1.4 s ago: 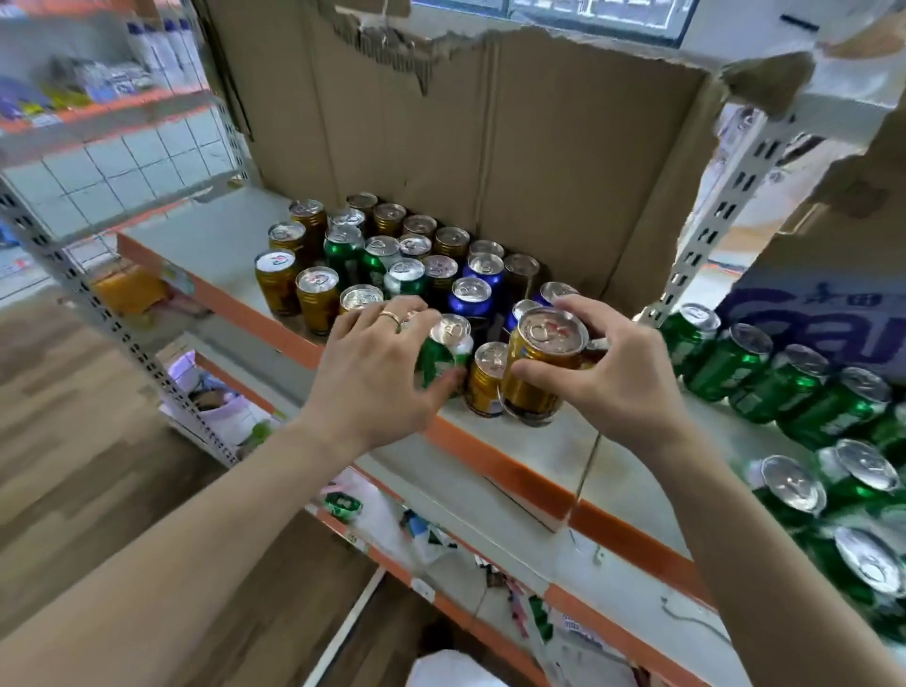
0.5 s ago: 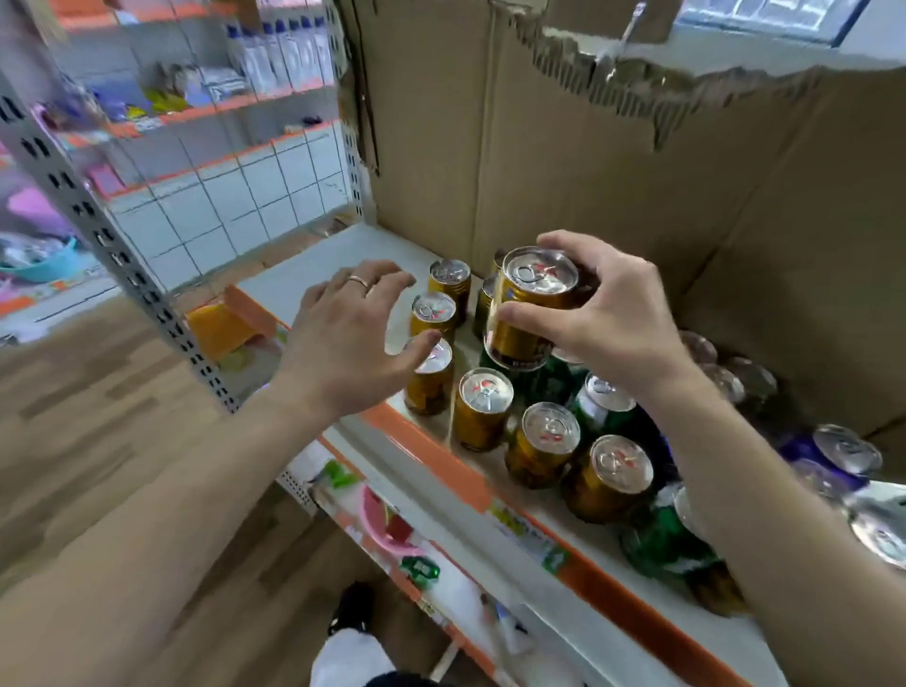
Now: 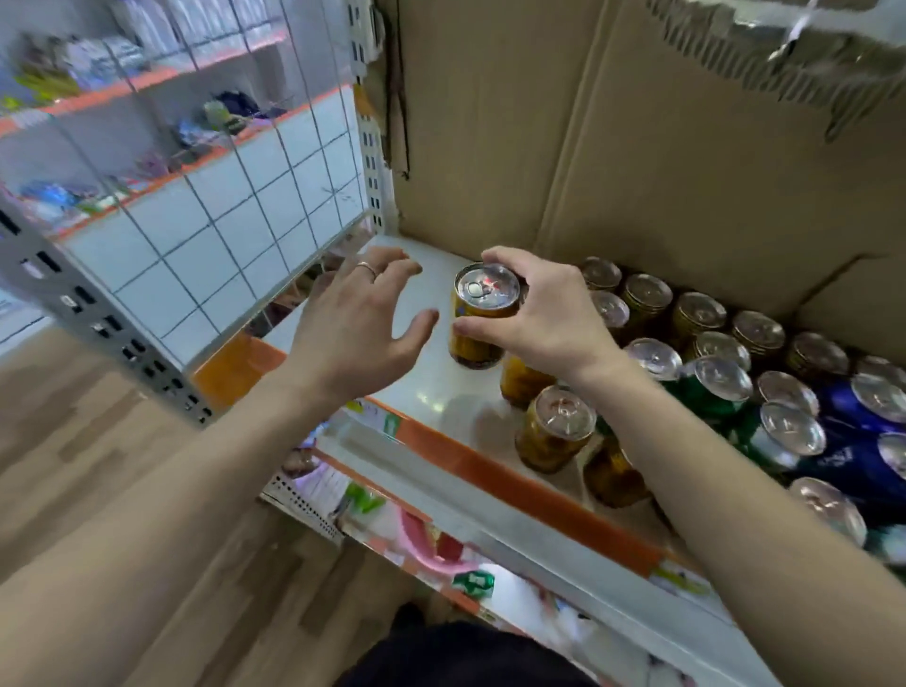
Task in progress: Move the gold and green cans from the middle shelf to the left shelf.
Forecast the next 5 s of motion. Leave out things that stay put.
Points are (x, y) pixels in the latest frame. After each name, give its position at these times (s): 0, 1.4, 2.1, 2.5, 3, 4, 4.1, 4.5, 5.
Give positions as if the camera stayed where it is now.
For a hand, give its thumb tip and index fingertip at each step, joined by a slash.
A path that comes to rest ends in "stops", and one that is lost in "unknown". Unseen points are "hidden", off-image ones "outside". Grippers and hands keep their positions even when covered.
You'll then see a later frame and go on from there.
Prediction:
gold can: (483, 314) (461, 357) (461, 357) (461, 357) (461, 357) hidden hidden hidden hidden
green soda can: (776, 439) (776, 439) (776, 439) (776, 439) (787, 433) outside outside outside hidden
blue Pepsi can: (866, 470) (866, 470) (866, 470) (869, 466) (880, 460) outside outside hidden hidden
left hand: (431, 309)/(412, 270) (752, 435)/(723, 367) (842, 477)/(820, 405) (799, 469)/(786, 392) (813, 462)/(802, 389) outside outside unknown
right hand: (450, 329)/(481, 260) (843, 459)/(880, 384) outside (875, 490)/outside (869, 474)/outside outside outside unknown

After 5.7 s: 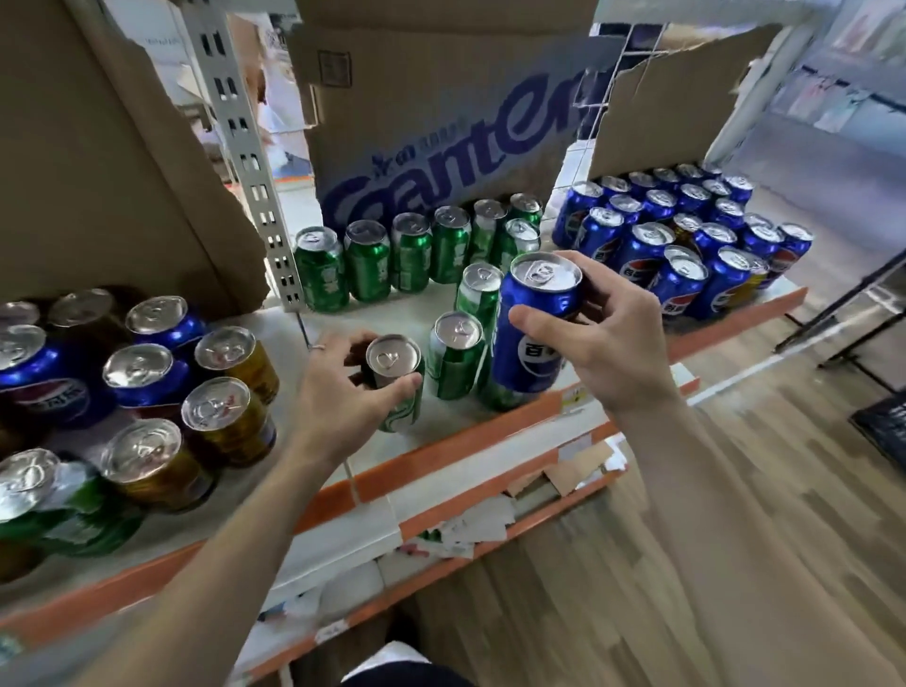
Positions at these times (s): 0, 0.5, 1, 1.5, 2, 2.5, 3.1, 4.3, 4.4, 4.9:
blue Pepsi can: (534, 323) (551, 312) (693, 287) (704, 272) (644, 277) (636, 272) stops
gold can: hidden hidden (685, 230) (685, 230) (685, 230) (685, 230) (685, 230) (705, 206) (727, 188) (758, 142)
green beer can: hidden hidden hidden (716, 193) (716, 193) (716, 193) (716, 193) (731, 183) (753, 165) (811, 100)
left hand: (419, 381)/(386, 342) (428, 351)/(392, 320) (620, 287)/(580, 249) (705, 282)/(661, 252) (684, 274)/(645, 258) (692, 249)/(662, 231) (734, 205)/(698, 194) (731, 212)/(709, 188) (752, 188)/(733, 161) (786, 138)/(769, 87)
right hand: (512, 314)/(532, 263) (535, 312)/(552, 262) (687, 285)/(706, 235) (701, 273)/(706, 230) (644, 285)/(643, 244) (676, 259)/(676, 209) (755, 185)/(748, 149) (730, 198)/(721, 174) (749, 170)/(741, 145) (818, 79)/(779, 53)

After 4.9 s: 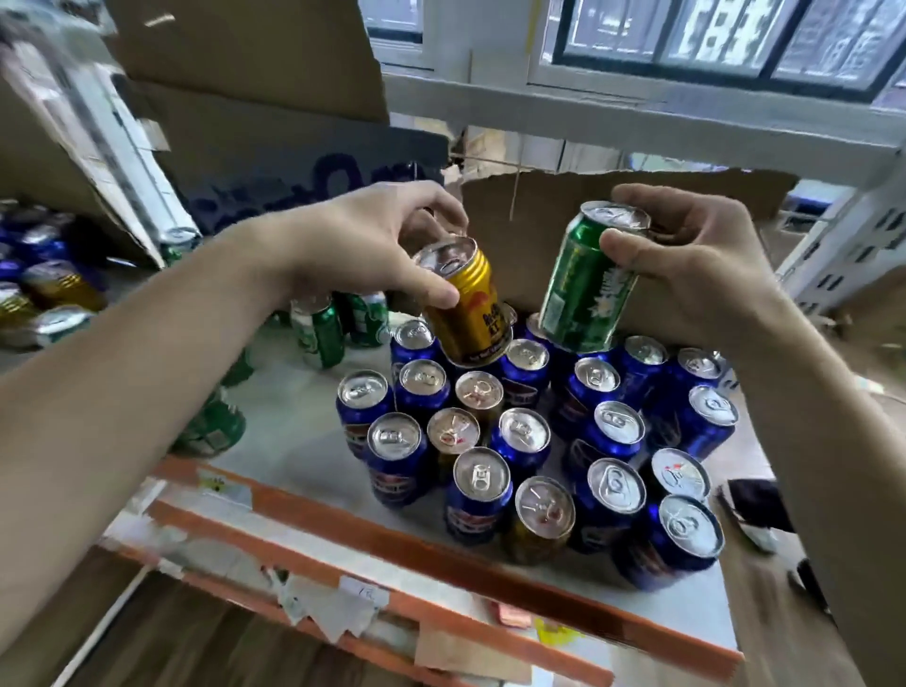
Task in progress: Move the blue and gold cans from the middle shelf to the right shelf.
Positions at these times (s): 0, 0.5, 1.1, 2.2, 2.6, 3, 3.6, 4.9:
gold can: (463, 300) outside outside outside outside (31, 241) outside outside
green beer can: (592, 276) (75, 284) outside (59, 231) (90, 256) (142, 287) stops
left hand: (458, 304)/(481, 226) outside outside outside outside (15, 231)/(32, 210) outside outside
right hand: (596, 244)/(608, 196) (41, 266)/(102, 199) outside (54, 229)/(96, 196) (88, 257)/(128, 228) (139, 293)/(172, 268) (57, 233)/(95, 189) outside

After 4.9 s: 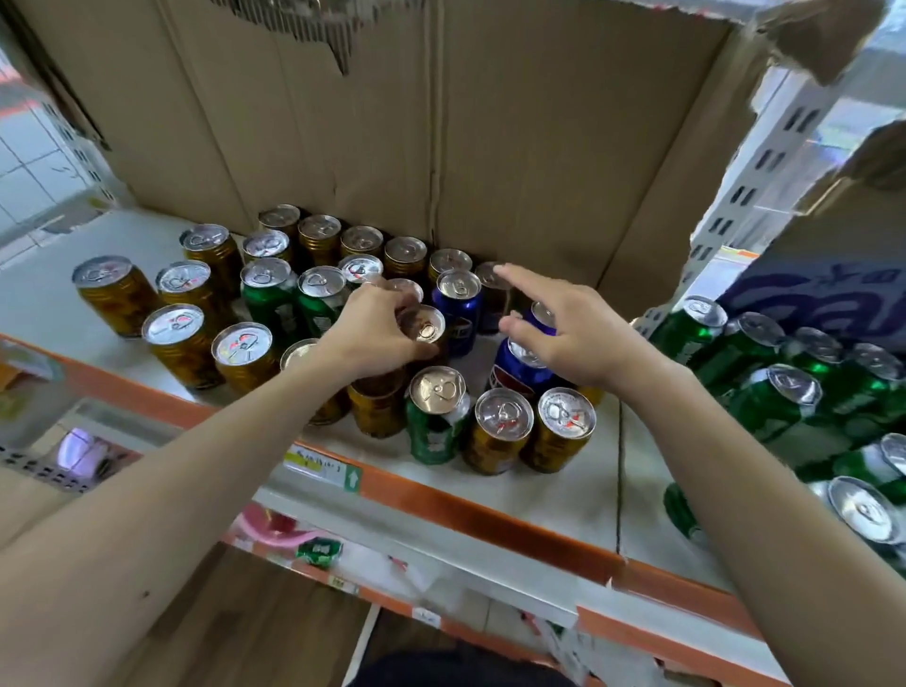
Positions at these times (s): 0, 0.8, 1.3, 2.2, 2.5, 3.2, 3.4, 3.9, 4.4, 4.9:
left hand: (439, 350)/(414, 313) (584, 327)/(566, 275) outside outside outside outside outside outside outside outside
right hand: (503, 322)/(498, 264) (655, 371)/(666, 299) outside outside outside outside outside outside outside outside

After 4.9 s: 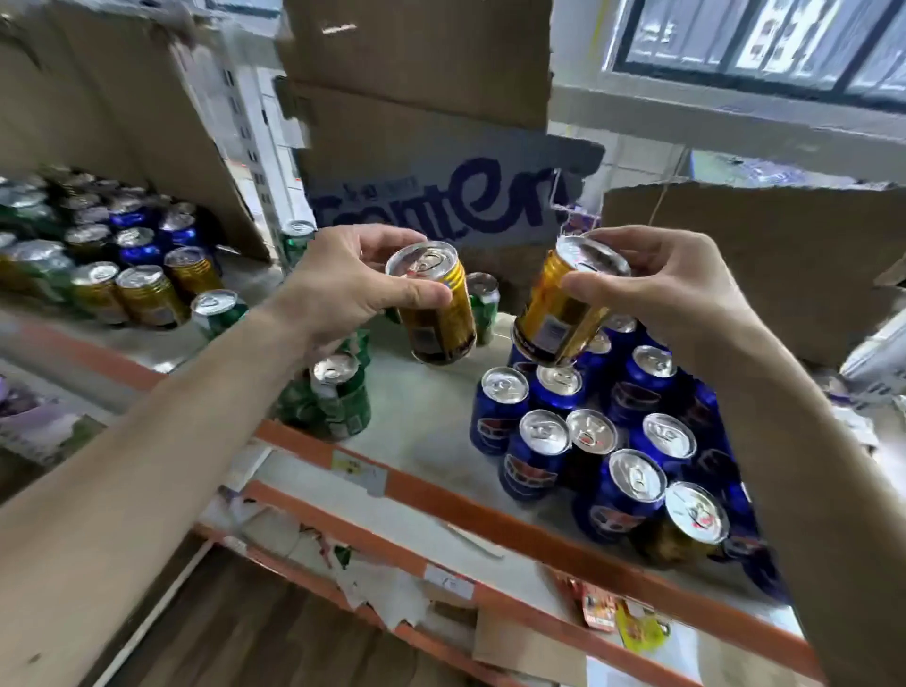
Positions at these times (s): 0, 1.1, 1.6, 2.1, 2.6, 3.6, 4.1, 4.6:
gold can: (432, 302) outside outside (52, 189) (94, 203) (128, 246) stops
gold can: (569, 300) (8, 263) (59, 175) (130, 166) (194, 211) (217, 240) (234, 247) (231, 252)
left hand: (446, 302)/(435, 248) outside outside (55, 181)/(62, 154) (93, 200)/(112, 173) (121, 246)/(156, 223) (120, 249)/(154, 224) (80, 207)/(99, 191)
right hand: (564, 287)/(572, 246) outside/(21, 217) (32, 168)/(66, 140) (109, 164)/(134, 146) (168, 203)/(208, 189) (202, 246)/(212, 230) (221, 240)/(239, 231) (166, 215)/(181, 200)

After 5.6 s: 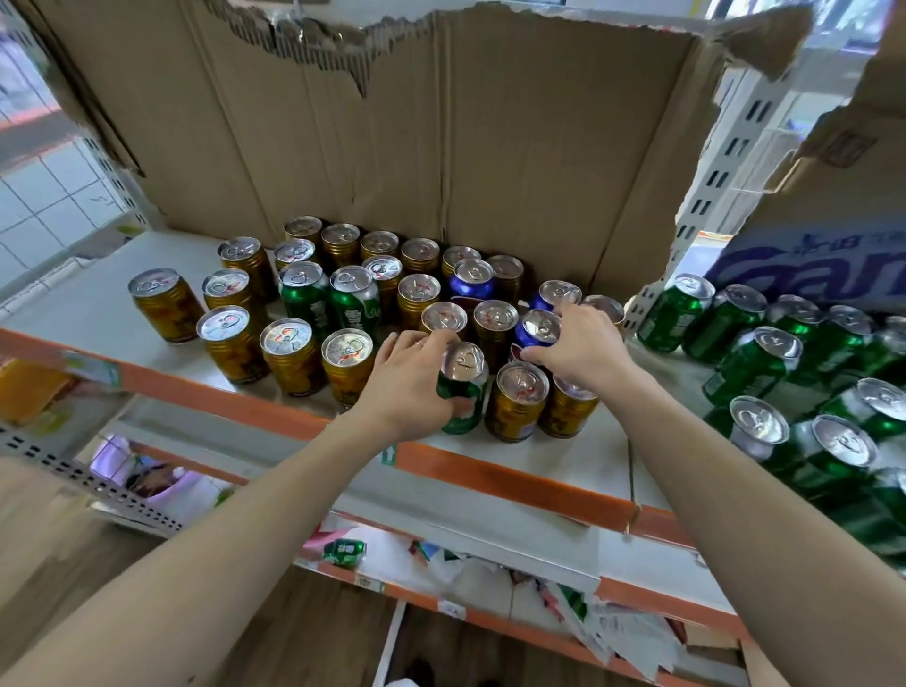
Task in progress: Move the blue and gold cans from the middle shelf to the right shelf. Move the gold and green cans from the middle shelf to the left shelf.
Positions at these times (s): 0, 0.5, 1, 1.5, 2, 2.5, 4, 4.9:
green beer can: (462, 387) (449, 302) (563, 294) outside outside outside hidden outside
blue Pepsi can: (535, 337) (559, 309) (722, 331) outside outside outside outside outside
left hand: (473, 398)/(456, 334) (462, 301)/(438, 252) (571, 247)/(580, 244) outside outside outside outside outside
right hand: (521, 347)/(558, 314) (552, 305)/(586, 272) (773, 292)/(783, 256) outside outside outside outside outside

